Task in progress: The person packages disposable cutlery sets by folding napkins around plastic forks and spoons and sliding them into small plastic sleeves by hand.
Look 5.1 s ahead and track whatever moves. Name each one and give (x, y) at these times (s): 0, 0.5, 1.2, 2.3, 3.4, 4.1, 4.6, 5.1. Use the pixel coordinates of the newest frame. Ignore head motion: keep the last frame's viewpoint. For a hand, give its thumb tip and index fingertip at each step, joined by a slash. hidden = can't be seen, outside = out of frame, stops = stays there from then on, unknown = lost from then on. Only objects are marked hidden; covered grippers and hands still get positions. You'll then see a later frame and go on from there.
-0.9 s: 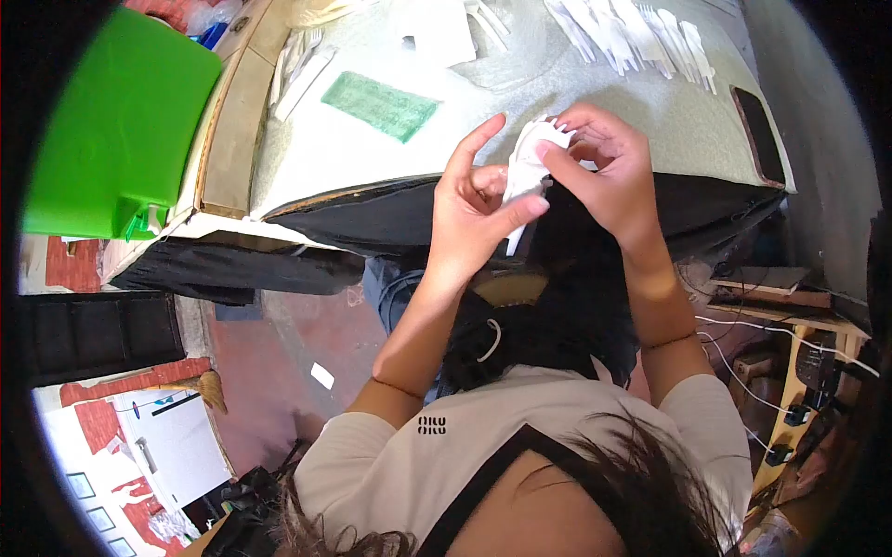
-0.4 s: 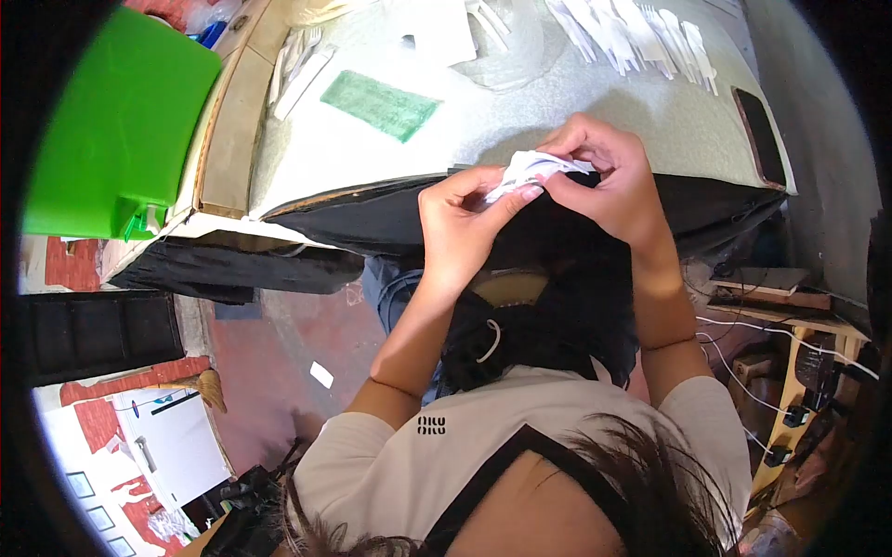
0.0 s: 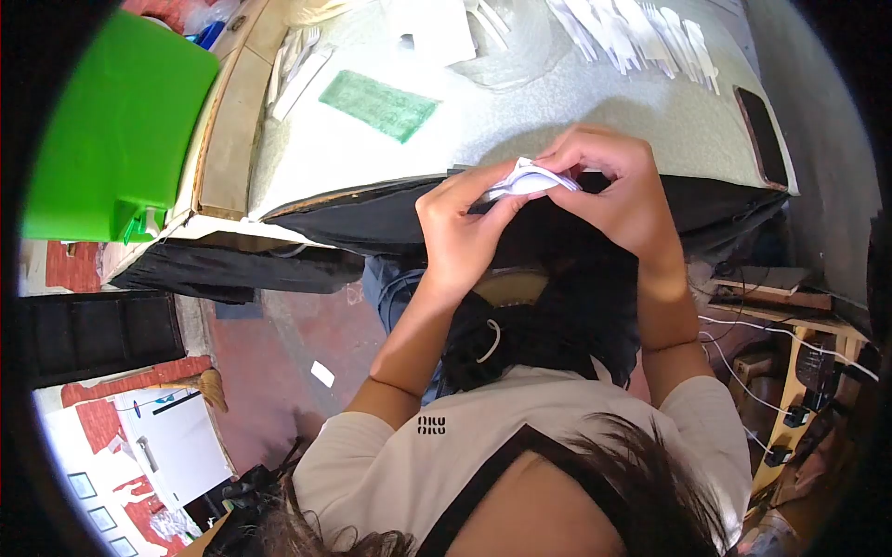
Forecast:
napkin-wrapped plastic cutlery set in a clear sleeve: (525, 180) (512, 185) (507, 204) (538, 193) (523, 264) (513, 299) (542, 242) (512, 177)
left hand: (520, 194)/(510, 167) (521, 192)/(507, 153) (536, 204)/(537, 192) (515, 183)/(511, 179) (491, 153)/(490, 158) (502, 300)/(498, 285) (498, 261)/(507, 211) (519, 169)/(537, 154)
right hand: (553, 188)/(552, 170) (550, 187)/(546, 169) (530, 174)/(532, 166) (575, 161)/(573, 147) (528, 197)/(525, 188) (517, 299)/(508, 277) (524, 256)/(526, 229) (552, 196)/(535, 166)

